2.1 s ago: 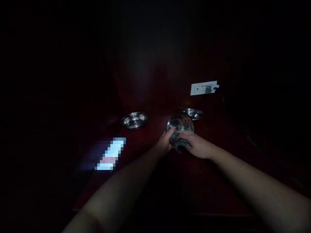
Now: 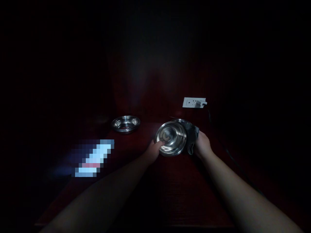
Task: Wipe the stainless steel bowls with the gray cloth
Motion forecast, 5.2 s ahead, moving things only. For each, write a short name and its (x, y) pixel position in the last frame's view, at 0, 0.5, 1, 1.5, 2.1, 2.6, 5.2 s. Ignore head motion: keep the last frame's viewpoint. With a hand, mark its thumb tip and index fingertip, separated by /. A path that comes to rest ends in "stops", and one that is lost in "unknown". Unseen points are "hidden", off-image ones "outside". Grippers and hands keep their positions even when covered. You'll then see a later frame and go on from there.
stainless steel bowl: (171, 138) (170, 140) (169, 140) (169, 137) (171, 142) (174, 153) (173, 145)
gray cloth: (189, 138) (183, 143) (182, 143) (181, 142) (182, 144) (184, 149) (181, 141)
left hand: (164, 142)/(164, 138) (165, 140)/(163, 134) (164, 144)/(164, 134) (166, 142)/(162, 130) (164, 149)/(166, 139) (165, 155)/(173, 145) (167, 141)/(166, 134)

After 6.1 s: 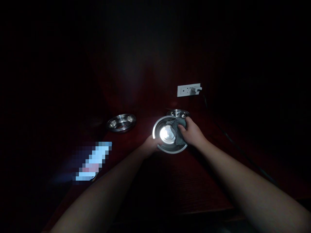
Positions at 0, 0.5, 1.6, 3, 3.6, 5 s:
stainless steel bowl: (170, 135) (171, 135) (172, 141) hidden (172, 138) (172, 136)
left hand: (164, 144)/(167, 137) (164, 135)/(166, 131) (161, 139)/(166, 132) unknown
right hand: (179, 126)/(181, 124) (178, 125)/(180, 126) (176, 130)/(177, 128) (183, 120)/(181, 126) (182, 120)/(182, 127) (184, 118)/(183, 126)

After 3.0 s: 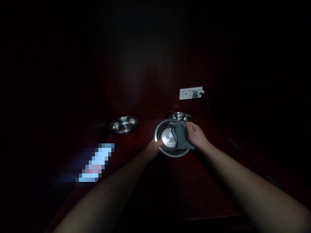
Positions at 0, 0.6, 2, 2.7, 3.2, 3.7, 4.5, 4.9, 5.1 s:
stainless steel bowl: hidden (174, 140) (174, 139) (173, 138) (174, 139) (174, 140) (173, 135) (170, 134) (171, 134)
right hand: (185, 122)/(183, 129) (184, 122)/(184, 130) (186, 121)/(186, 129) (186, 121)/(187, 129) (186, 121)/(187, 129) (185, 122)/(187, 130) (181, 125)/(185, 127) (179, 131)/(179, 124) (179, 131)/(178, 126)

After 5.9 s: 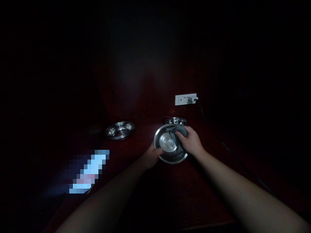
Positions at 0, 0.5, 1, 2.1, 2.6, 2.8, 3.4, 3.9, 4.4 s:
left hand: (164, 152)/(166, 139) (164, 147)/(165, 141) (163, 146)/(162, 139) (163, 150)/(163, 136) (168, 151)/(161, 133) (166, 151)/(162, 134) (164, 154)/(167, 139) (166, 149)/(166, 138) (163, 145)/(165, 142)

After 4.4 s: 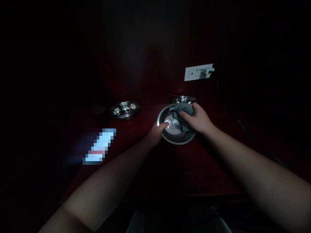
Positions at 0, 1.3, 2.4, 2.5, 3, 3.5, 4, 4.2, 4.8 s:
stainless steel bowl: (176, 124) (173, 125) (173, 127) (172, 126) (169, 116) (169, 118) (168, 115) stops
gray cloth: (182, 116) (180, 123) (184, 130) (183, 127) (179, 118) (180, 120) (181, 117) stops
left hand: (170, 123)/(171, 120) (165, 119)/(164, 114) (169, 135)/(167, 120) (169, 134)/(165, 119) (166, 124)/(161, 110) (168, 122)/(161, 110) (166, 118)/(159, 109) (165, 119)/(158, 109) unknown
right hand: (181, 113)/(185, 110) (180, 116)/(178, 119) (183, 120)/(181, 123) (182, 119)/(180, 122) (179, 112)/(177, 114) (179, 112)/(178, 113) (180, 111)/(180, 110) (180, 110)/(179, 109) (183, 110)/(182, 109)

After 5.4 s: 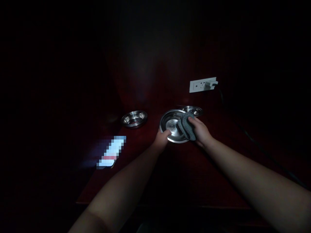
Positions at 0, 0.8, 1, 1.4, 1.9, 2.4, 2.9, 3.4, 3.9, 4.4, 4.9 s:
left hand: (171, 133)/(169, 125) (173, 135)/(172, 124) (174, 133)/(171, 122) (174, 129)/(170, 120) (168, 122)/(169, 119) (168, 123)/(171, 120) (170, 124)/(173, 121) (171, 125)/(174, 122) (171, 126)/(174, 123) (170, 131)/(176, 126) (170, 130)/(175, 127)
right hand: (189, 118)/(185, 116) (189, 120)/(193, 121) (188, 120)/(191, 120) (187, 120)/(189, 121) (186, 121)/(187, 120) (185, 122)/(187, 121) (185, 122)/(186, 121) (183, 124)/(185, 120) (185, 121)/(185, 120) stops

